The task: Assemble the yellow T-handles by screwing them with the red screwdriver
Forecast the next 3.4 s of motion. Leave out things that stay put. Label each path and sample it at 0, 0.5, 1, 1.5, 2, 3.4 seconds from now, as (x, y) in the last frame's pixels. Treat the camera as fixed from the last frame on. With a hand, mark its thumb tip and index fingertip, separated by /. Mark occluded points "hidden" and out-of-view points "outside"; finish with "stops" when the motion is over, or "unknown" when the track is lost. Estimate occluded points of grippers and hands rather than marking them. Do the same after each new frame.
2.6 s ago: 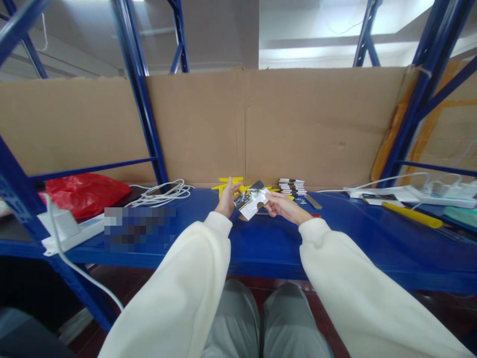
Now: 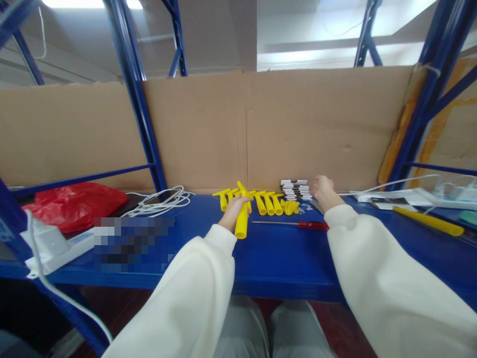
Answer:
yellow T-handle scraper: (243, 210) (242, 214) (243, 215) (243, 217) (244, 221) (244, 221)
red screwdriver: (306, 225) (306, 225) (301, 221) (304, 204) stops
left hand: (251, 198)/(247, 198) (250, 203)/(249, 202) (251, 206)/(250, 202) (252, 208)/(252, 206) (255, 212)/(254, 211) (256, 213)/(256, 212)

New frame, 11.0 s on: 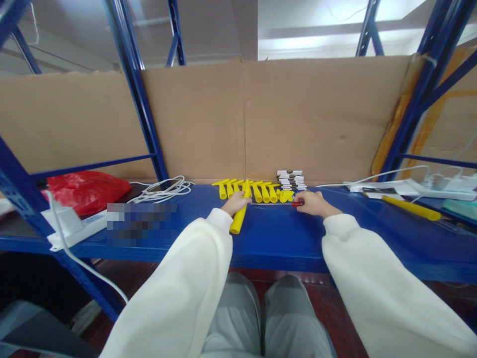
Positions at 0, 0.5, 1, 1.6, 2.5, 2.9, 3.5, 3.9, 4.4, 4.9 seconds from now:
right hand: (298, 206)/(295, 205) (286, 211)/(283, 209) (273, 196)/(272, 197) (273, 197)/(271, 198) (274, 198)/(272, 199) (274, 200)/(273, 200) (305, 198)/(307, 200) (305, 198)/(305, 201) (299, 196)/(297, 200) (285, 209)/(293, 212)

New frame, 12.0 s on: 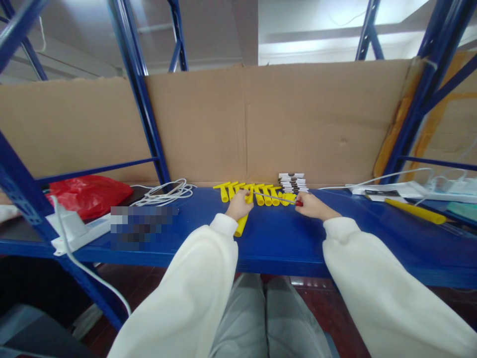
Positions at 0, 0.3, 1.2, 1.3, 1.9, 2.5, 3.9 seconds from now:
red screwdriver: (298, 203) (298, 203) (298, 203) (298, 204) (299, 203) (300, 206) (291, 217)
left hand: (250, 202)/(252, 194) (250, 202)/(251, 193) (249, 203)/(251, 194) (250, 203)/(252, 194) (249, 203)/(252, 194) (250, 202)/(252, 193) (258, 201)/(262, 188)
right hand: (297, 207)/(296, 204) (296, 206)/(296, 206) (295, 207)/(295, 207) (296, 208)/(296, 206) (296, 207)/(294, 207) (300, 209)/(297, 207) (264, 190)/(264, 192)

